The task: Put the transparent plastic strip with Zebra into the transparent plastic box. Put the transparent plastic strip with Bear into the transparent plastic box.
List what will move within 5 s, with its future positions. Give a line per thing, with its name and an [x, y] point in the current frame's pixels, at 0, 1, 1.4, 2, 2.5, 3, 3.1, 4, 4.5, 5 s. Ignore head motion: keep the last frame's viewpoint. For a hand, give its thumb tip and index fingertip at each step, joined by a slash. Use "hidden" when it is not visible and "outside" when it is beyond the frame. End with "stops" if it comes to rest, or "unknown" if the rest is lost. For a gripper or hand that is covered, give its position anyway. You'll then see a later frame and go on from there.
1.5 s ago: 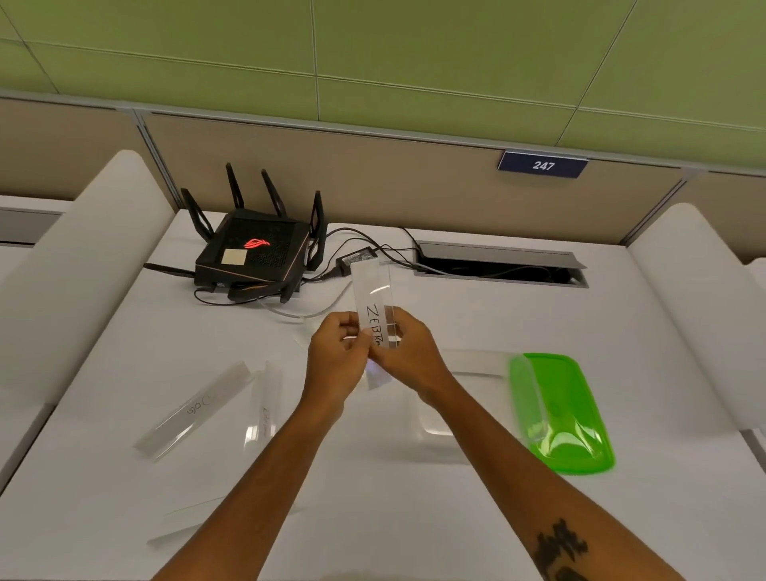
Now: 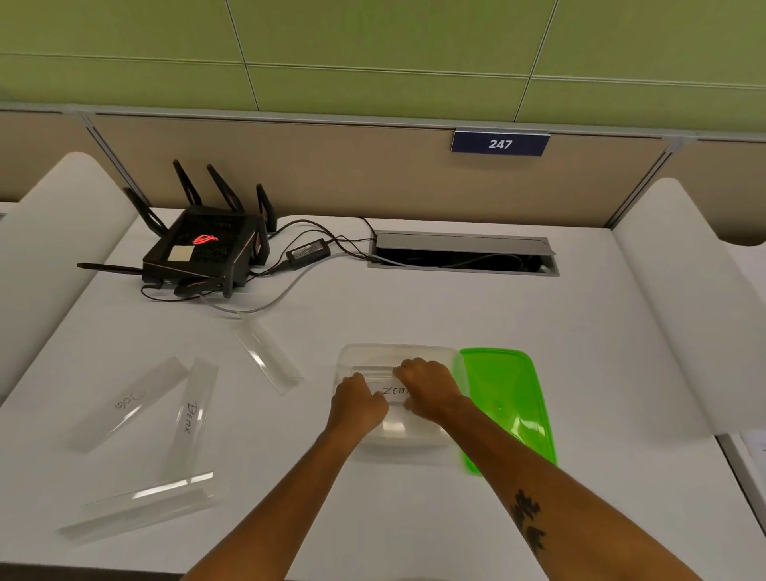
transparent strip labeled Bear: [190, 417] [190, 417] [190, 417] [187, 405] [210, 338] [303, 323] [329, 329] [389, 382] stops
left hand: [379, 393]/[362, 381] [279, 365]/[287, 355] [192, 400]/[181, 383] [181, 393]/[183, 394] [201, 336]/[192, 329] [287, 330]/[282, 319] [296, 324]/[289, 310] [365, 388]/[355, 364] [377, 388]/[364, 379] [376, 377]/[361, 371]
right hand: [414, 396]/[403, 375] [354, 356]/[354, 345] [234, 398]/[238, 383] [206, 412]/[220, 392] [198, 361]/[228, 326] [296, 354]/[316, 310] [332, 363]/[346, 316] [411, 391]/[401, 360] [412, 391]/[402, 365] [403, 394]/[398, 360]

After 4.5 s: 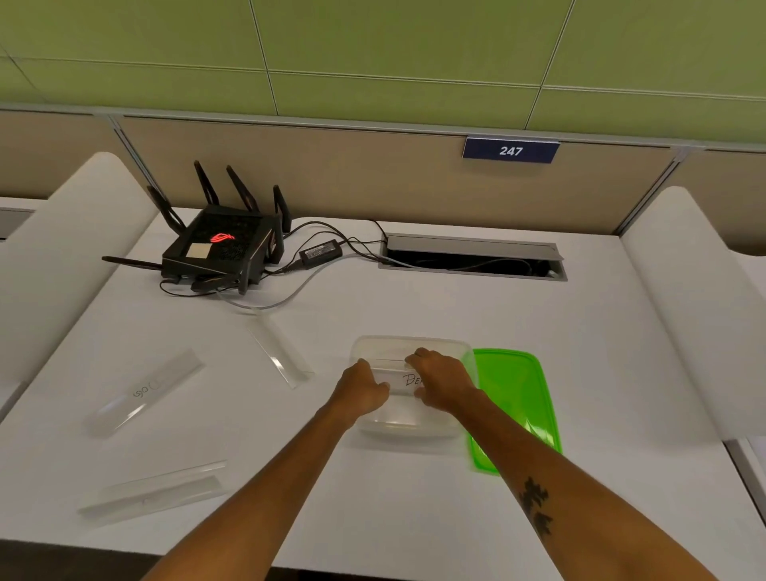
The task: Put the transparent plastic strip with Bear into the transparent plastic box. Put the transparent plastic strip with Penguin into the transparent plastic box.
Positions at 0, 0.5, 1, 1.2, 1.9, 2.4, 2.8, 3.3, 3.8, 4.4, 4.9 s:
transparent strip labeled Penguin: [280, 350] [280, 350] [280, 350] [280, 350] [267, 343] [269, 335] [280, 312] [346, 307] [395, 370] [399, 408] [400, 414]
left hand: [387, 383]/[374, 375] [387, 373]/[372, 367] [295, 332]/[303, 330] [270, 336]/[272, 334] [275, 334]/[274, 340] [267, 347]/[266, 339] [276, 326]/[274, 320] [340, 316]/[337, 311] [362, 348]/[363, 338] [367, 400]/[364, 394] [385, 392]/[380, 388]
right hand: [421, 388]/[412, 362] [412, 391]/[408, 358] [351, 338]/[357, 325] [313, 341]/[319, 322] [283, 367]/[286, 351] [270, 361]/[287, 332] [279, 341]/[297, 302] [347, 341]/[356, 298] [414, 391]/[409, 352] [418, 415]/[408, 387] [418, 410]/[420, 398]

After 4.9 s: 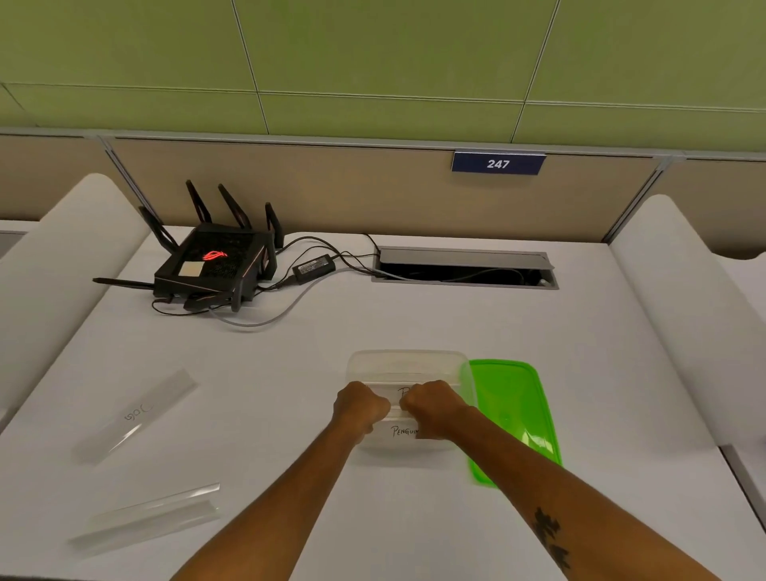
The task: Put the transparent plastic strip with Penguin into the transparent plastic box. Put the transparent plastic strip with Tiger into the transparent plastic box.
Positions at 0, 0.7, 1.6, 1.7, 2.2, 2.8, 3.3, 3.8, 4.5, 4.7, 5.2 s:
transparent strip labeled Tiger: [147, 519] [147, 519] [147, 519] [147, 519] [147, 519] [88, 524] [103, 518] [138, 493] [226, 389] [261, 380] [356, 362]
left hand: [381, 407]/[375, 403] [381, 406]/[376, 402] [257, 379]/[263, 393] [209, 402]/[215, 417] [89, 498]/[85, 497] [90, 505]/[85, 496] [105, 518]/[106, 512] [155, 508]/[161, 497] [257, 407]/[246, 385] [292, 398]/[280, 373] [367, 376]/[357, 354]
right hand: [414, 424]/[416, 412] [417, 430]/[418, 413] [284, 403]/[282, 388] [253, 431]/[253, 408] [184, 519]/[186, 466] [174, 521]/[172, 491] [180, 511]/[183, 498] [198, 478]/[198, 470] [244, 418]/[278, 374] [280, 416]/[300, 373] [369, 402]/[378, 363]

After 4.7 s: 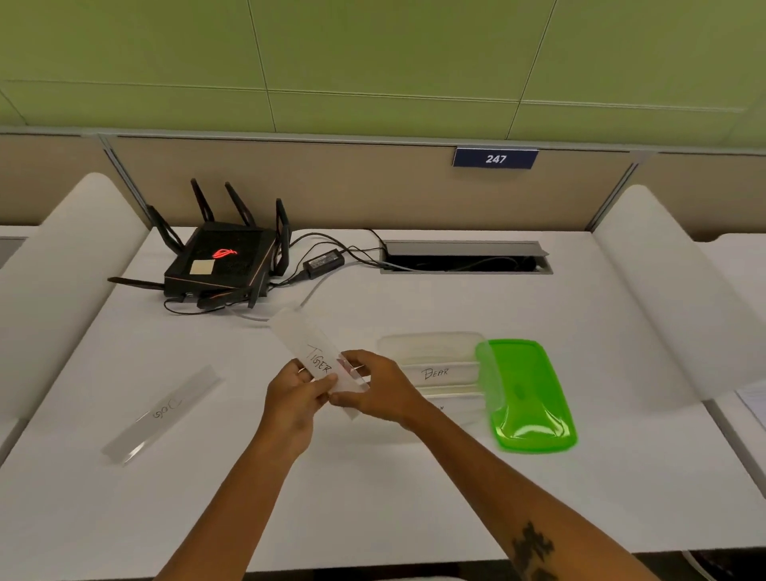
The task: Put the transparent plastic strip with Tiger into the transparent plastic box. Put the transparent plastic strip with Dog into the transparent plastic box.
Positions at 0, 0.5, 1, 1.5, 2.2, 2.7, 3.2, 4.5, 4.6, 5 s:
transparent strip labeled Tiger: [318, 358] [403, 337] [436, 370] [435, 386] [436, 402] [433, 408] stops
transparent strip labeled Dog: [164, 412] [164, 412] [164, 412] [164, 412] [164, 412] [164, 412] [164, 412] [176, 401] [175, 402] [183, 398]
left hand: [337, 378]/[321, 357] [409, 352]/[395, 334] [406, 360]/[402, 350] [404, 372]/[392, 384] [412, 389]/[406, 384] [411, 397]/[402, 391] [394, 361]/[387, 367] [148, 436]/[132, 412] [145, 436]/[136, 414] [145, 427]/[152, 416]
right hand: [330, 395]/[340, 356] [411, 377]/[414, 342] [459, 391]/[450, 353] [461, 405]/[444, 371] [457, 404]/[451, 384] [458, 409]/[447, 386] [420, 363]/[430, 366] [197, 395]/[214, 360] [199, 393]/[212, 361] [199, 389]/[218, 356]

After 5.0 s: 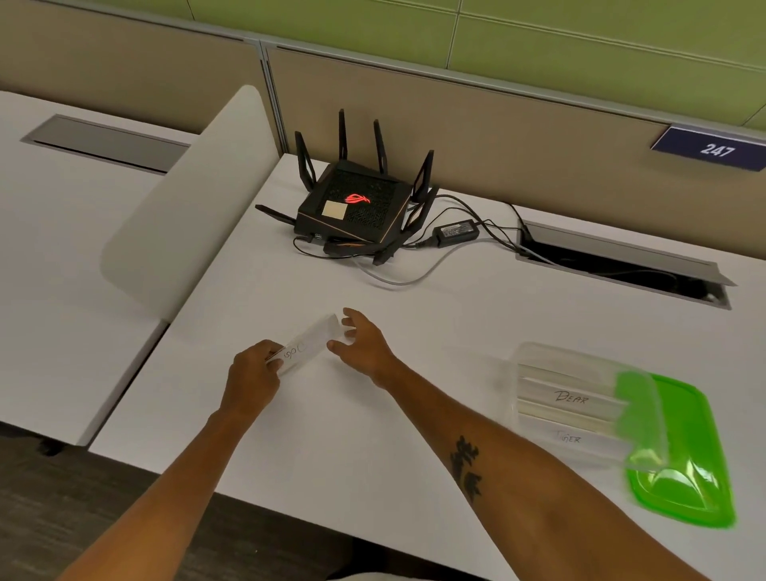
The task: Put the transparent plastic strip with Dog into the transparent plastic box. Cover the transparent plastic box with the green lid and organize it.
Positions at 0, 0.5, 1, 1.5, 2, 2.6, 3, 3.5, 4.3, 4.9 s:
transparent strip labeled Dog: [305, 345] [362, 315] [484, 319] [615, 333] [612, 370] [603, 404] [595, 403] [595, 404] [639, 424] [639, 424]
left hand: [274, 366]/[280, 357] [352, 338]/[350, 326] [474, 345]/[470, 330] [599, 355]/[591, 348] [576, 334]/[566, 318] [559, 381]/[553, 363] [566, 389]/[548, 367] [569, 392]/[551, 367] [633, 477]/[615, 414] [638, 487]/[613, 424]
right hand: [329, 344]/[347, 312] [353, 339]/[370, 316] [463, 351]/[472, 317] [580, 367]/[581, 331] [617, 407]/[612, 356] [616, 415]/[592, 375] [607, 415]/[586, 380] [598, 414]/[585, 377] [694, 454]/[700, 428] [668, 523]/[669, 517]

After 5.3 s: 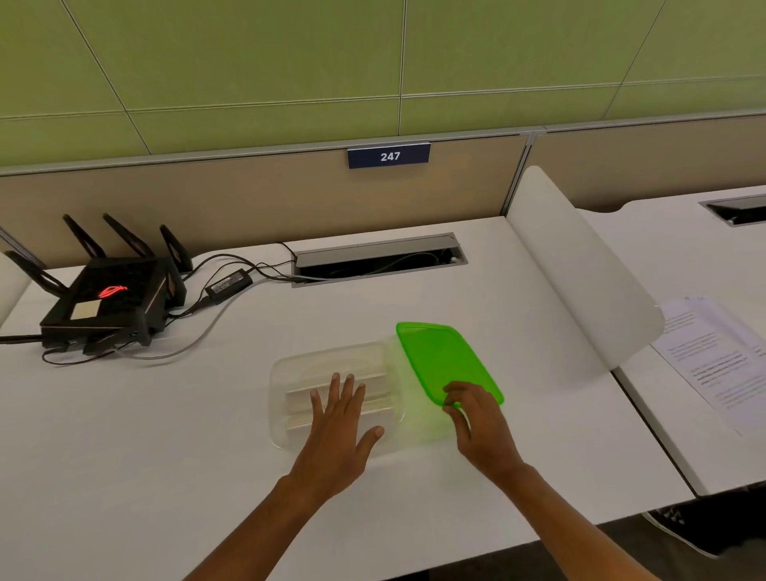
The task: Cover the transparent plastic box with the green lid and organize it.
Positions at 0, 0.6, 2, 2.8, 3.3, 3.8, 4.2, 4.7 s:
green plastic lid: [449, 363] [390, 295] [341, 393] stops
left hand: [380, 423]/[362, 381] [325, 341]/[294, 302] [281, 412]/[271, 393] [269, 369]/[276, 364] [272, 363]/[280, 367] [273, 362]/[281, 365] [271, 360]/[274, 377] [271, 361]/[273, 376]
right hand: [451, 404]/[449, 399] [454, 282]/[449, 276] [385, 353]/[390, 353] [384, 340]/[381, 345] stops

